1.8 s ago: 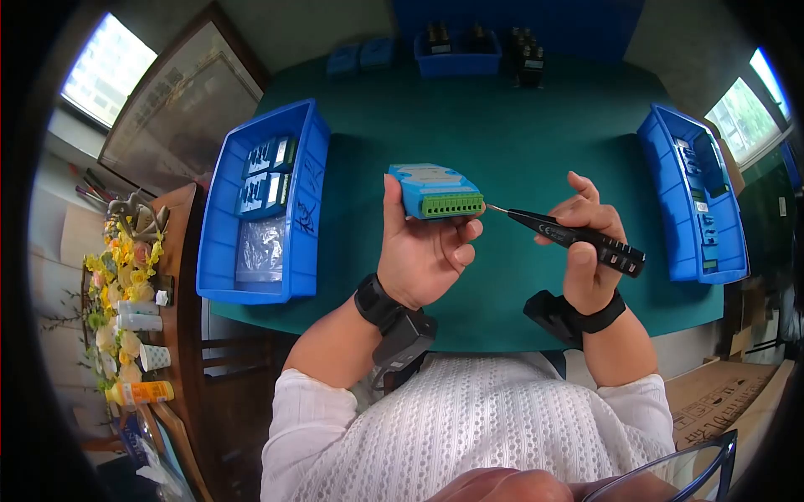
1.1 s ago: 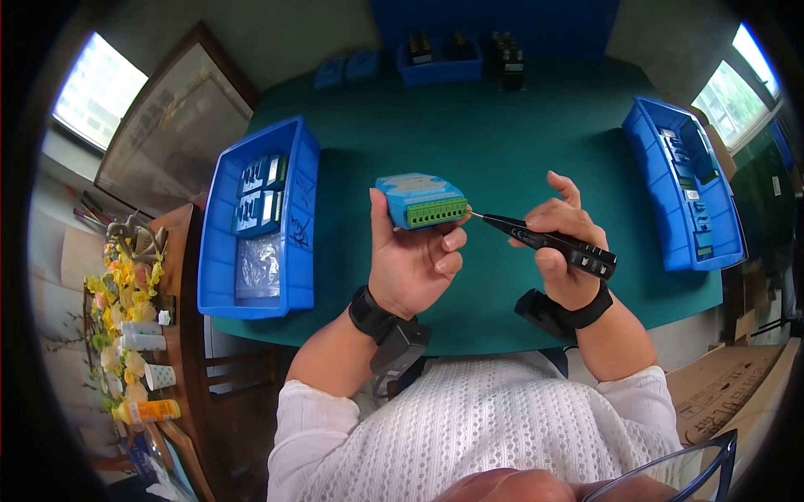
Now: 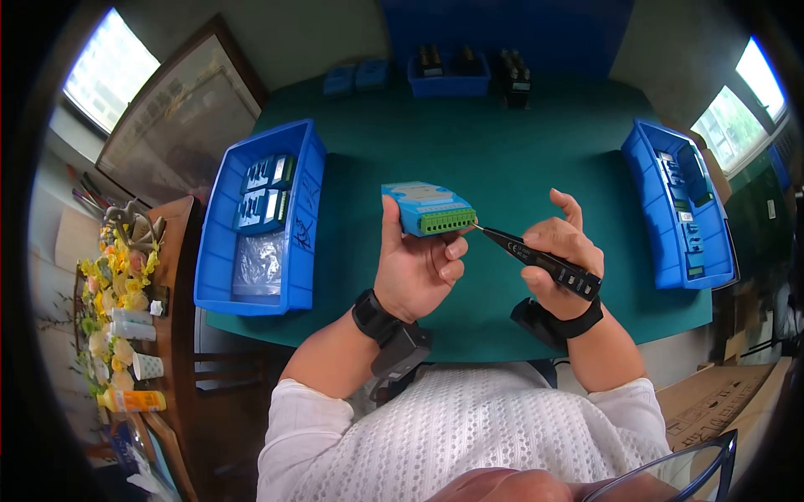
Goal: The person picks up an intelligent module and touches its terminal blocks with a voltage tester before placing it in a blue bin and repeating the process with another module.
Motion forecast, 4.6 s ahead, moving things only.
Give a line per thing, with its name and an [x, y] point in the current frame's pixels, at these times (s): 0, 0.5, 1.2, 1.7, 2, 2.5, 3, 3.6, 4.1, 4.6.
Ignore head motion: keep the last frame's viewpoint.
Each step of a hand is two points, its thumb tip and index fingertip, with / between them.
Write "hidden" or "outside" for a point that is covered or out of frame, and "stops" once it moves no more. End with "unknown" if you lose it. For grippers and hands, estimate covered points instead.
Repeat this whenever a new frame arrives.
black voltage tester pen: [543, 261] [540, 262] [540, 268] [535, 237] [523, 229] [525, 232] [526, 230] [568, 223] [581, 218] [573, 209]
right hand: [512, 277]/[530, 244] [512, 277]/[527, 246] [509, 284]/[525, 250] [523, 216]/[530, 239] [522, 199]/[518, 230] [528, 197]/[517, 232] [526, 198]/[513, 230] [579, 181]/[557, 215] [605, 180]/[578, 205] [599, 190]/[578, 188]

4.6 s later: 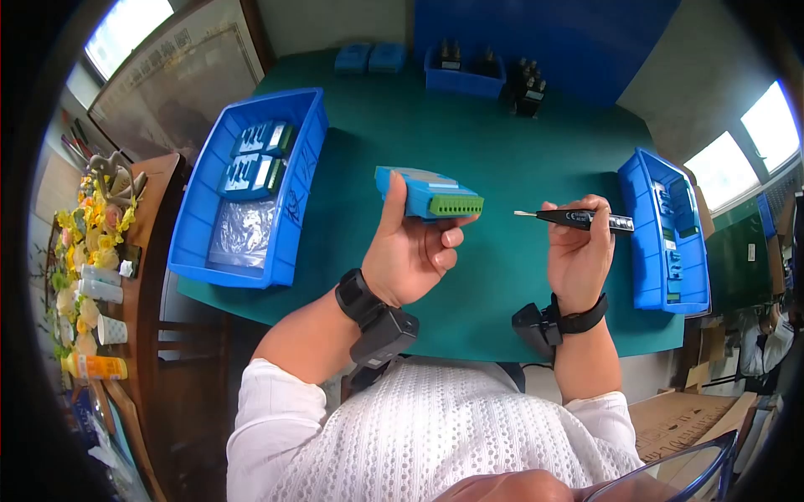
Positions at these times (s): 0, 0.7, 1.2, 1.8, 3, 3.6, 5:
black voltage tester pen: [578, 220] [546, 277] [544, 283] [553, 281] [546, 277] [540, 279] [530, 281]
right hand: [605, 206]/[587, 201] [510, 294]/[539, 262] [501, 296]/[533, 264] [521, 298]/[544, 263] [509, 287]/[532, 257] [505, 291]/[528, 259] [491, 300]/[518, 263]

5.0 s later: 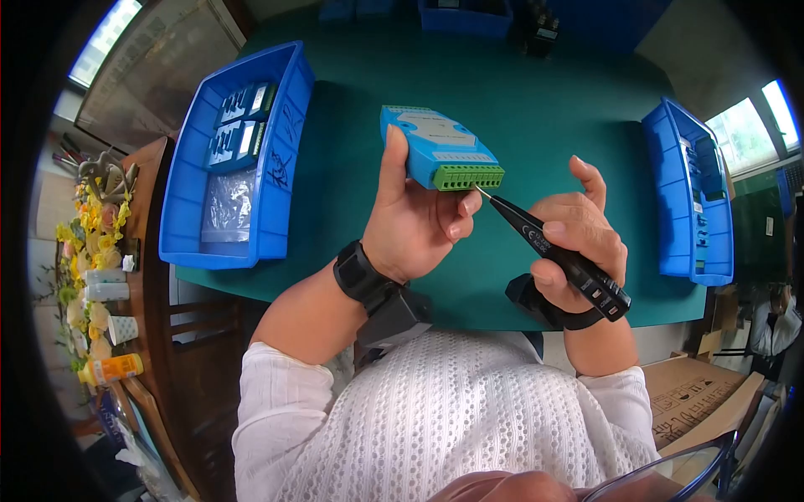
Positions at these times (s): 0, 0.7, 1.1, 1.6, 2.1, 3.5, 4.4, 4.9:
black voltage tester pen: [558, 254] [562, 259] [563, 261] [562, 264] [567, 252] [713, 214] [713, 143] [766, 156]
blue module with green terminal blocks: [441, 148] [443, 149] [445, 150] [446, 148] [450, 151] [701, 189] [694, 142] [702, 157]
left hand: [380, 126]/[465, 147] [377, 130]/[469, 143] [382, 132]/[469, 144] [388, 129]/[468, 148] [390, 131]/[476, 148] [492, 225]/[485, 115] [500, 235]/[506, 159] [500, 240]/[510, 165]
right hand: [509, 277]/[543, 230] [519, 289]/[551, 241] [514, 286]/[549, 241] [514, 289]/[548, 244] [523, 281]/[555, 237] [663, 241]/[708, 184] [683, 148]/[705, 136] [749, 144]/[760, 139]

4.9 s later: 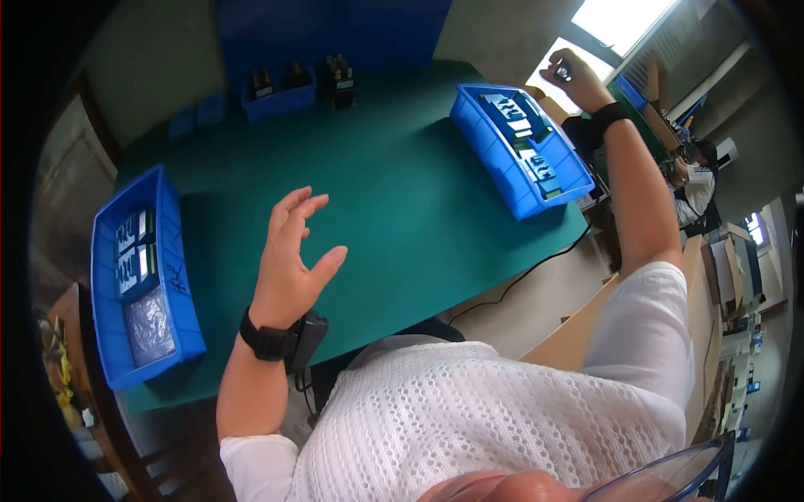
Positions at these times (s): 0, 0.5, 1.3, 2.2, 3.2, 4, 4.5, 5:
black voltage tester pen: [562, 72] [550, 90] [409, 147] [428, 137] [377, 181] [439, 143] [449, 154] [449, 162]
blue module with green terminal blocks: [136, 272] [136, 272] [139, 268] [237, 195] [317, 203] [314, 224] [327, 219] [329, 219]
left hand: [340, 254]/[323, 199] [245, 251]/[171, 135] [127, 300]/[124, 249] [276, 291]/[205, 123] [325, 236]/[291, 167] [310, 220]/[322, 187] [336, 233]/[323, 191] [338, 233]/[331, 191]
right hand: [540, 73]/[551, 63] [542, 85]/[527, 49] [389, 146]/[383, 138] [422, 131]/[405, 119] [345, 216]/[355, 176] [440, 141]/[415, 130] [458, 143]/[437, 144] [428, 163]/[422, 173]

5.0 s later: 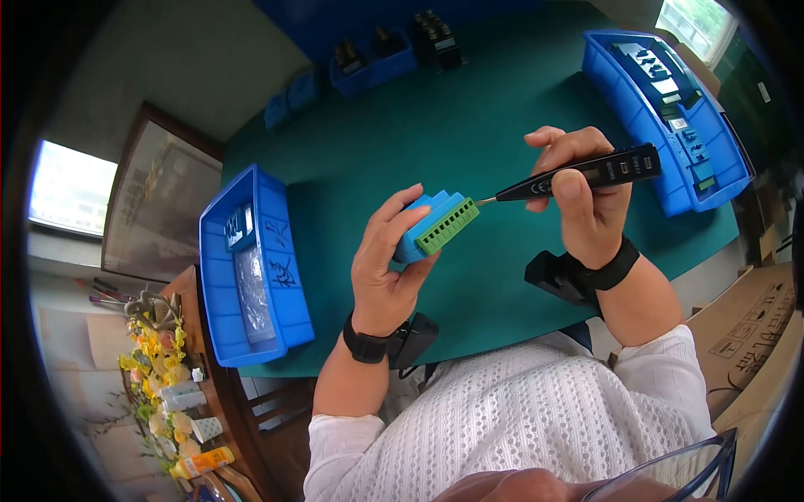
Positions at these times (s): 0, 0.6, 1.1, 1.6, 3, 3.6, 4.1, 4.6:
black voltage tester pen: [578, 176] [572, 193] [578, 193] [577, 196] [567, 214] [565, 224] [565, 229] [564, 235]
left hand: [440, 251]/[424, 205] [439, 251]/[423, 211] [439, 253]/[423, 210] [439, 253]/[425, 214] [438, 251]/[430, 219] stops
right hand: [547, 180]/[541, 190] [529, 204]/[530, 190] [542, 203]/[539, 199] [534, 208]/[533, 198] [528, 245]/[529, 212] [520, 268]/[529, 211] [523, 279]/[529, 217] [523, 287]/[530, 224]

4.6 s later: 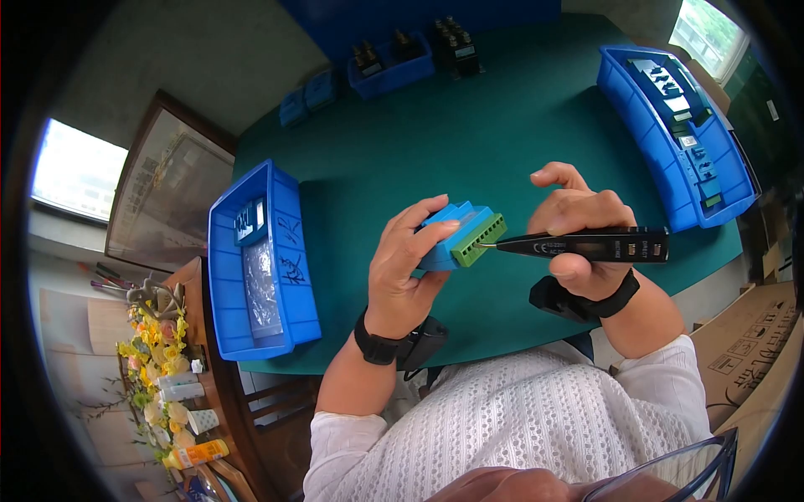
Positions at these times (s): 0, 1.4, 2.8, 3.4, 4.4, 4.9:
black voltage tester pen: [580, 245] [556, 146] [550, 198] [554, 214] [551, 237] [555, 220]
blue module with green terminal blocks: [459, 236] [440, 254] [451, 263] stops
left hand: [453, 257]/[455, 224] [430, 243]/[432, 208] [449, 260]/[441, 216] stops
right hand: [540, 293]/[548, 233] [573, 133]/[540, 127] [535, 216]/[531, 189] [521, 235]/[527, 212] [518, 241]/[522, 224] [517, 239]/[525, 216]

